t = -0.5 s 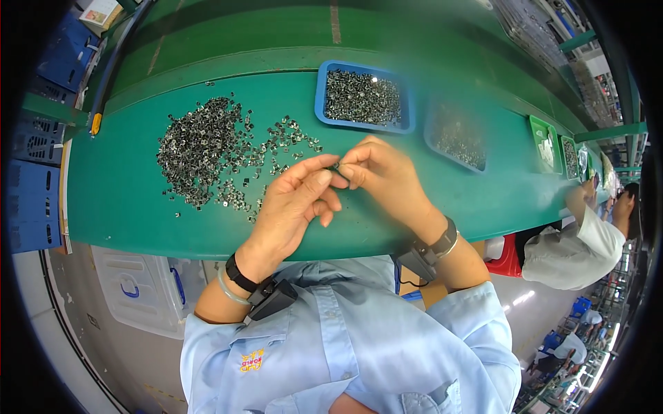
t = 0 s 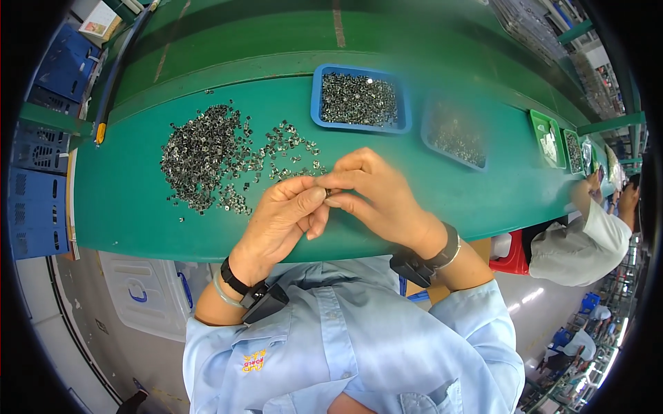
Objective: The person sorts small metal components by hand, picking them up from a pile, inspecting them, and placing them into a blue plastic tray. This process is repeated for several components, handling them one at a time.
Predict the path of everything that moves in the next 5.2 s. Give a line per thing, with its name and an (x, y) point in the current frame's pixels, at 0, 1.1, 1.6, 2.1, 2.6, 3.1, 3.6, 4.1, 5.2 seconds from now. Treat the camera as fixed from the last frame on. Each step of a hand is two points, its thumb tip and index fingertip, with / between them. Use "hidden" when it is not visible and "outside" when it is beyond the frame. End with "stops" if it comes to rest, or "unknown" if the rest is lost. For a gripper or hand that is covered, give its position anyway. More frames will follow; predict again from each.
small dark metal component: (328, 191) (329, 195) (328, 200) (331, 208) (333, 204) (333, 217) (332, 217) (332, 216) (332, 210)
left hand: (315, 187)/(331, 186) (317, 192)/(326, 197) (320, 198)/(322, 200) (322, 204)/(323, 210) (322, 199)/(327, 206) (317, 208)/(328, 212) (317, 206)/(326, 215) (325, 207)/(325, 212) (321, 201)/(327, 212)
right hand: (333, 199)/(327, 181) (335, 202)/(333, 190) (335, 210)/(333, 198) (338, 215)/(334, 204) (339, 211)/(337, 203) (339, 220)/(339, 211) (338, 221)/(340, 210) (337, 220)/(338, 210) (338, 214)/(334, 207)

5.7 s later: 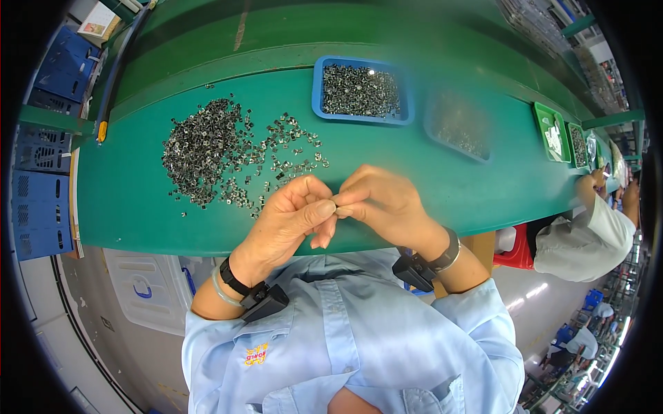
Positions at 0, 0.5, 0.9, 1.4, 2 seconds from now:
small dark metal component: (325, 164) (325, 164) (321, 162) (323, 187) (331, 189)
left hand: (328, 200)/(328, 207) (278, 165)/(292, 170) (270, 181)/(282, 185) (312, 182)/(324, 189) (320, 184)/(330, 192)
right hand: (340, 212)/(340, 204) (370, 109)/(371, 103) (338, 162)/(344, 153) (339, 195)/(337, 179) (341, 198)/(341, 183)

